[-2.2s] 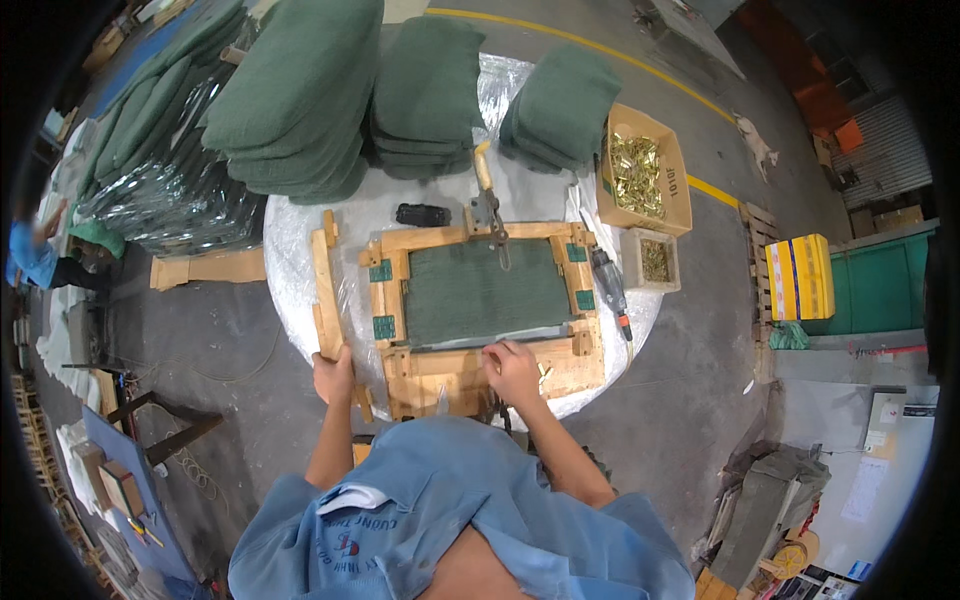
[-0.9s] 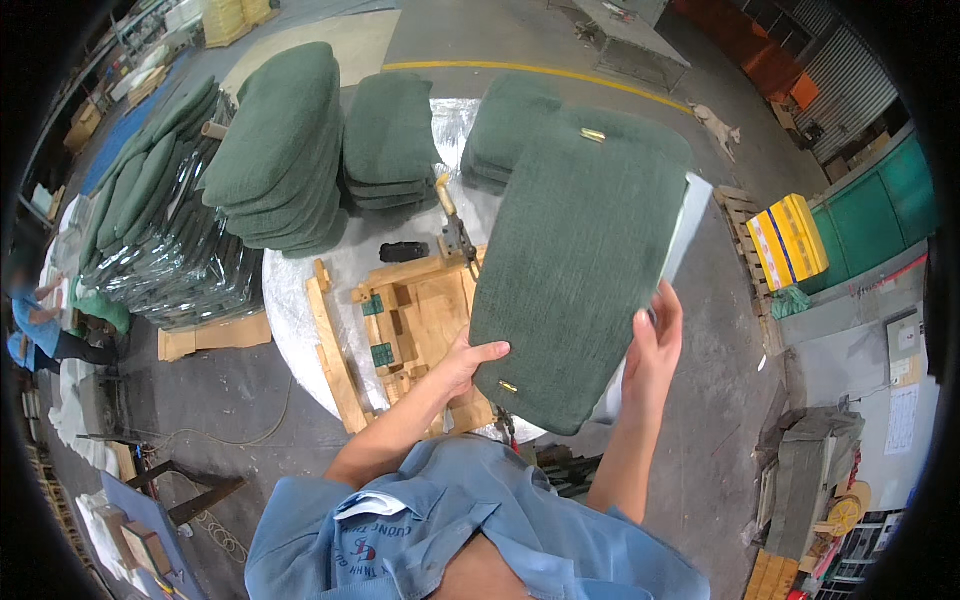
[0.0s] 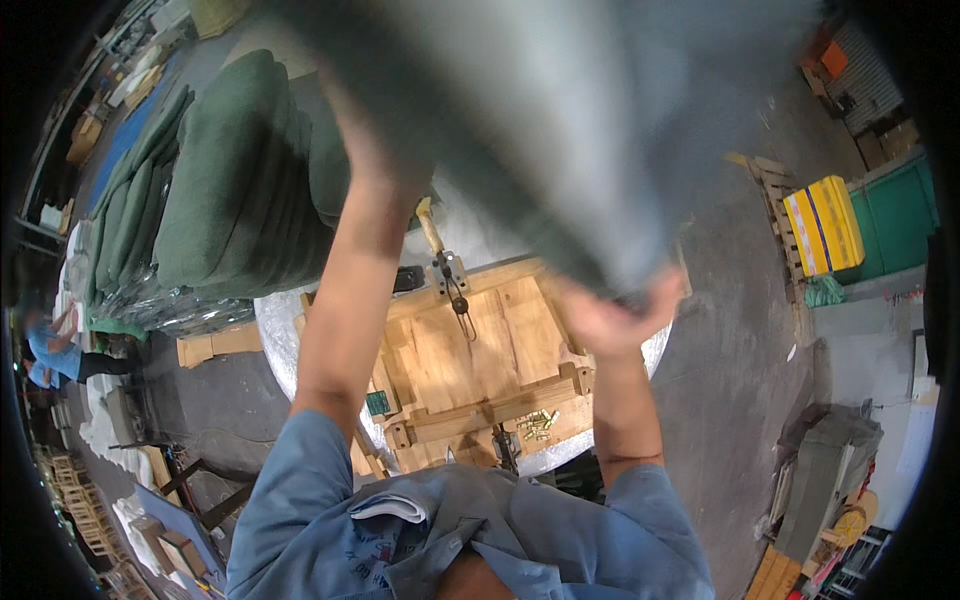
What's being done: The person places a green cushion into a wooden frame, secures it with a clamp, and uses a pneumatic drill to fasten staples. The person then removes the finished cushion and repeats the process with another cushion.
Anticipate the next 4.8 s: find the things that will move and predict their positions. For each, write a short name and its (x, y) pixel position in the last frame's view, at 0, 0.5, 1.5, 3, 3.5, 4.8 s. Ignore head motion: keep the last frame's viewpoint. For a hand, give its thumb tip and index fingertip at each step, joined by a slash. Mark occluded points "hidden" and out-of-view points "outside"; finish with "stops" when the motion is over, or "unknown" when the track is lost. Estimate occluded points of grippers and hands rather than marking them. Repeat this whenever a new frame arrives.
green cushion with brass clips: (555, 120) (498, 357) (709, 41) (529, 95) stops
green cushion: (330, 157) (330, 157) hidden (353, 130) (306, 274) (528, 513)
left hand: (368, 53)/(418, 31) (393, 368)/(402, 330) outside (386, 195)/(406, 170) (159, 220)/(152, 187) (432, 443)/(446, 432)
right hand: (562, 261)/(614, 222) (611, 264)/(613, 232) outside/(636, 8) (549, 432)/(547, 422) (589, 431)/(561, 409) (657, 498)/(670, 465)

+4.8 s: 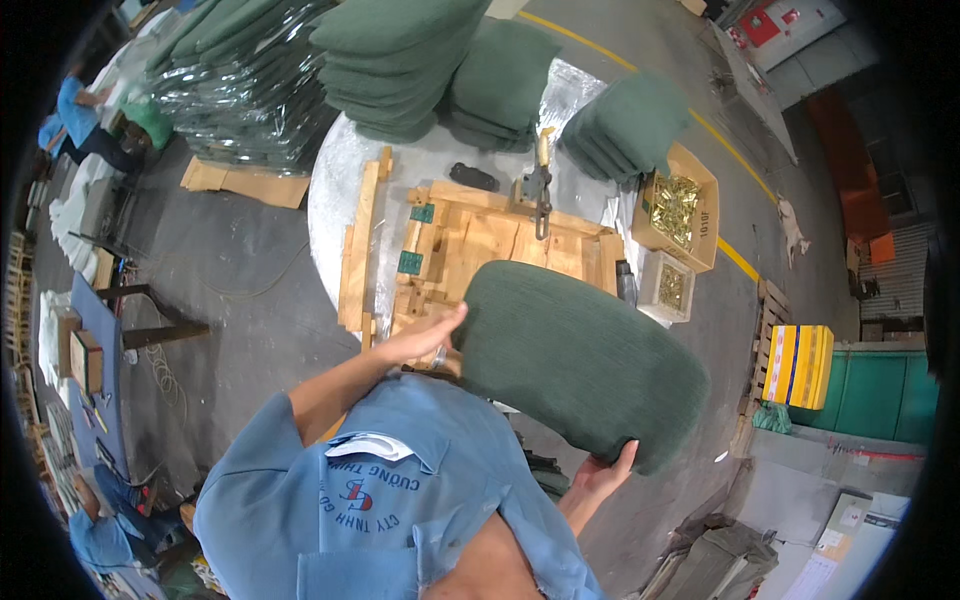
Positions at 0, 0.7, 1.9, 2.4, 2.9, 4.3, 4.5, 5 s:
green cushion: (579, 360) (480, 309) (564, 298) (514, 267) (518, 264) (515, 257) (508, 254) (516, 255)
wooden jig flap with green hinges: (427, 240) hidden (413, 228) (403, 234) (413, 227) stops
left hand: (457, 309)/(455, 320) (494, 328)/(495, 316) (416, 305)/(415, 284) (408, 314)/(406, 298) (563, 301)/(570, 285) (608, 293)/(609, 275) (607, 290)/(606, 270) (603, 282)/(602, 263)
right hand: (632, 447)/(639, 434) (514, 392)/(492, 385) (581, 341)/(576, 322) (533, 301)/(523, 291) (510, 306)/(501, 300) (600, 300)/(614, 287) (590, 283)/(599, 266) (608, 263)/(618, 263)

